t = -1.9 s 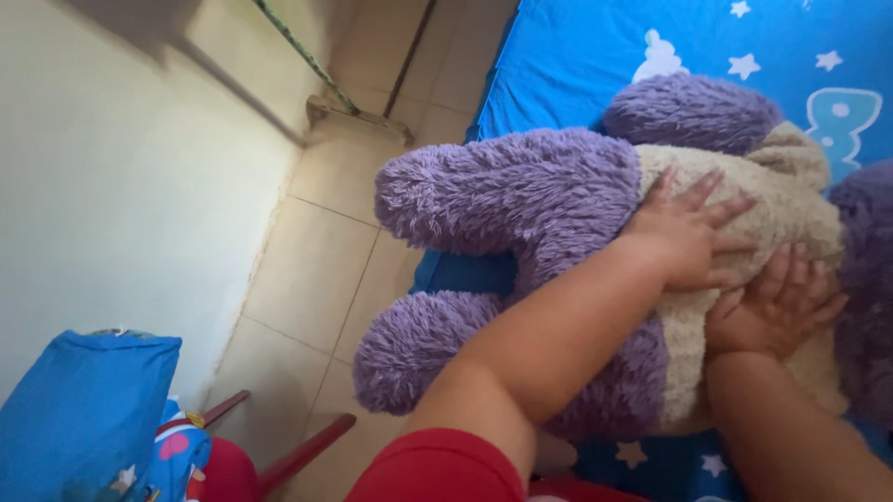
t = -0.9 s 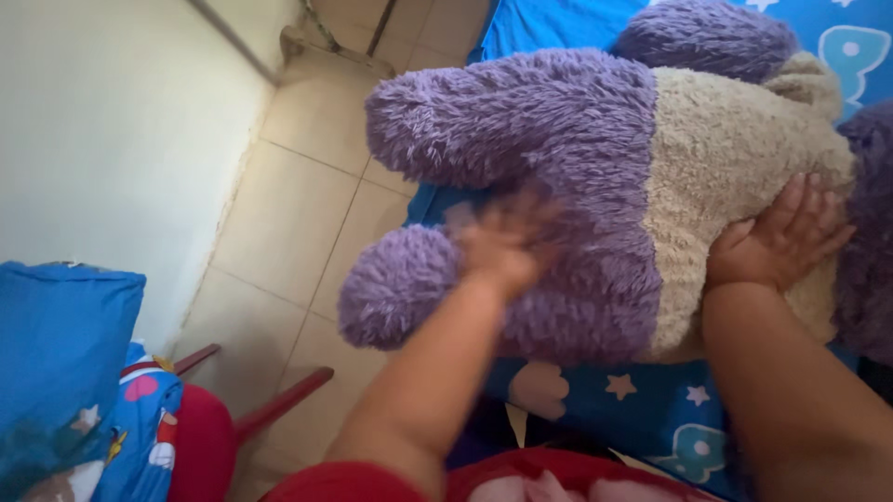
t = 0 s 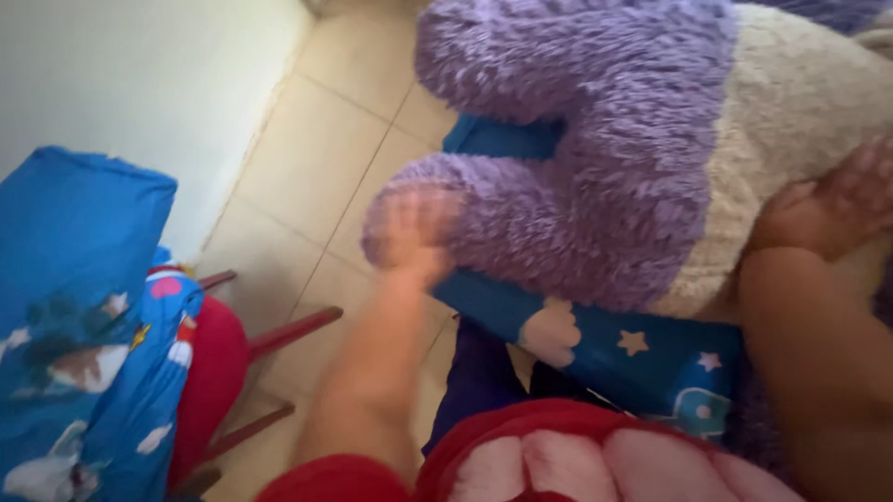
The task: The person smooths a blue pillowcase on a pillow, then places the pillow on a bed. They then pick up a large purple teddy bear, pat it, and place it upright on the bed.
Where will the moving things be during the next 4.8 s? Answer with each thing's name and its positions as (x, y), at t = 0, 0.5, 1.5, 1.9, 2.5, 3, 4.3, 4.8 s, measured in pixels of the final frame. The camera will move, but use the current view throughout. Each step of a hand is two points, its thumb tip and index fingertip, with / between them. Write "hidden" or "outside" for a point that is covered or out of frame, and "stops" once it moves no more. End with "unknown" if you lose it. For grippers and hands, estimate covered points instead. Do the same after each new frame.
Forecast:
large purple teddy bear: (746, 160) (742, 178) (774, 153) (777, 160) (769, 163) (770, 147) (737, 148) (734, 141)
left hand: (447, 247)/(452, 196) (363, 201)/(352, 188) (754, 159)/(764, 86) (742, 159)/(754, 85) (740, 163)/(742, 90) (707, 161)/(706, 90) (717, 147)/(697, 86) (721, 142)/(703, 81)
right hand: (802, 188)/(877, 143) (824, 152)/(875, 139) outside (770, 323)/(830, 290) outside outside outside outside

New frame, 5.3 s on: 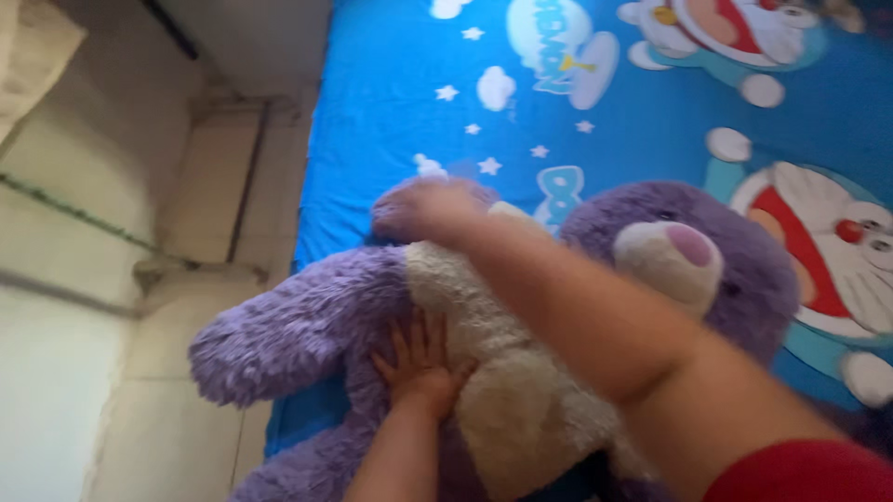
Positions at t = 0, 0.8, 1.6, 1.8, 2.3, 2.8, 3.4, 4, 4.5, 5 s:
large purple teddy bear: (495, 356) (497, 342) (497, 367) (501, 363) (523, 361) (597, 326) (529, 276) (510, 344) (504, 329) (502, 320)
left hand: (475, 364)/(436, 316) (463, 353)/(430, 304) (471, 374)/(439, 322) (404, 354)/(366, 327) (403, 347)/(388, 351) (361, 333)/(308, 268) (264, 453)/(274, 439) (352, 379)/(340, 375) (520, 417)/(516, 358) (179, 474)/(155, 471)
right hand: (384, 235)/(369, 232) (549, 386)/(567, 349) (480, 342)/(507, 278) (565, 320)/(545, 301) (669, 324)/(687, 270) outside (822, 358)/(827, 356) (560, 285)/(580, 252) (521, 336)/(529, 291) (525, 330)/(533, 284)

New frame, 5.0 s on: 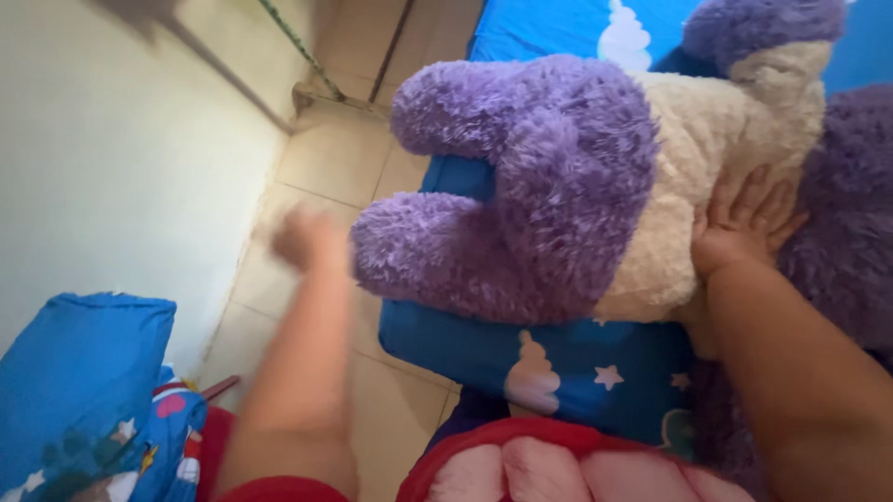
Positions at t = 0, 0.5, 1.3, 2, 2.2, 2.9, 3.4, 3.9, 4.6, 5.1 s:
large purple teddy bear: (670, 195) (683, 193) (737, 220) (721, 280) (689, 288) (664, 234) (639, 252) (645, 248) (655, 238) (662, 243)
left hand: (343, 208)/(321, 200) (435, 272)/(416, 204) (520, 297)/(513, 237) (497, 274)/(498, 258) (597, 207)/(576, 185) (434, 88)/(425, 105) (445, 126)/(427, 113) (619, 268)/(626, 246) (621, 215)/(626, 194) (600, 264)/(625, 208)
right hand: (696, 209)/(726, 166) (694, 218)/(726, 175) (709, 345)/(770, 290) (775, 354)/(785, 344) (741, 245)/(749, 234) (645, 217)/(662, 177) (626, 228)/(645, 188) (623, 226)/(644, 182) (526, 227)/(565, 185) (694, 465)/(762, 460)

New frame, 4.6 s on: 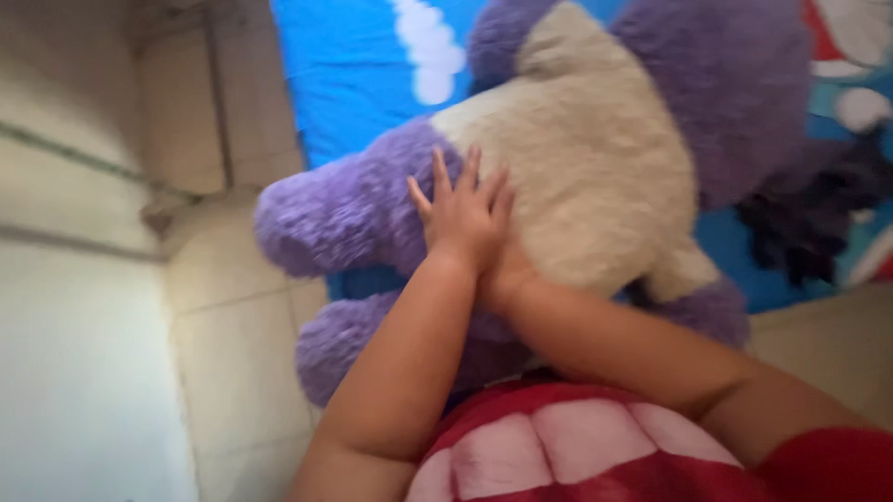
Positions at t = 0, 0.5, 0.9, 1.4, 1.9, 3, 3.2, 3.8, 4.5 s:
large purple teddy bear: (551, 195) (561, 189) (573, 183) (590, 188) (582, 196) (578, 198) (574, 201) (567, 184) (563, 192)
left hand: (509, 197)/(502, 173) (525, 244)/(511, 182) (528, 238)/(508, 177) (566, 226)/(522, 154) (559, 250)/(502, 161) (552, 249)/(488, 168) (549, 251)/(487, 169) (546, 254)/(487, 181) (528, 246)/(471, 182)
right hand: (441, 260)/(446, 202) (717, 343)/(764, 296) (673, 255)/(717, 209) (816, 261)/(830, 245) (713, 122)/(729, 79) outside outside (434, 125)/(426, 102) (497, 200)/(481, 155)

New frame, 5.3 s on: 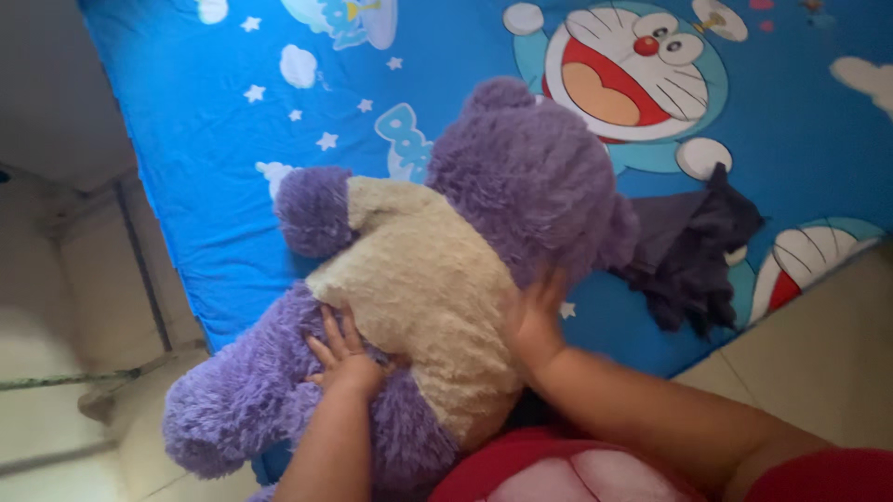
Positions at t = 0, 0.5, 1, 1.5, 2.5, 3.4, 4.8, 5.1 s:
large purple teddy bear: (419, 300) (439, 304) (443, 322) (443, 320) (411, 302) (427, 312) (434, 330) (461, 307)
left hand: (410, 361)/(341, 301) (414, 357)/(348, 297) (398, 353)/(351, 307) (411, 375)/(342, 320) (495, 259)/(477, 221) (301, 262)/(260, 248) (432, 371)/(410, 336) (269, 409)/(222, 398)
right hand: (499, 293)/(540, 255) (518, 185)/(536, 144) (359, 416)/(339, 373) (612, 140)/(638, 105) (452, 250)/(453, 206) (458, 253)/(453, 212) (465, 251)/(460, 214) (535, 229)/(528, 194)

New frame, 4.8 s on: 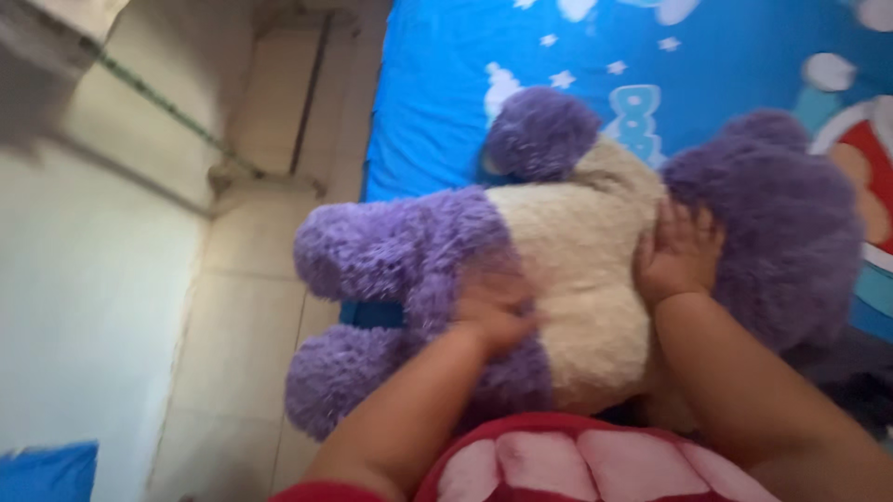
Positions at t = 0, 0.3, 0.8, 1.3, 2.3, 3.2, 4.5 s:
large purple teddy bear: (565, 286) (609, 282) (598, 234) (593, 252) (598, 274) (605, 279) outside
left hand: (545, 318)/(539, 277) (393, 257)/(362, 224) (555, 331)/(556, 284) (497, 215)/(478, 191) (399, 279)/(379, 264) (374, 407)/(368, 341) (120, 386)/(161, 272)
right hand: (643, 235)/(662, 200) (732, 258)/(751, 221) (589, 318)/(579, 282) (652, 225)/(660, 199) (531, 389)/(524, 370) (700, 448)/(751, 409) unknown

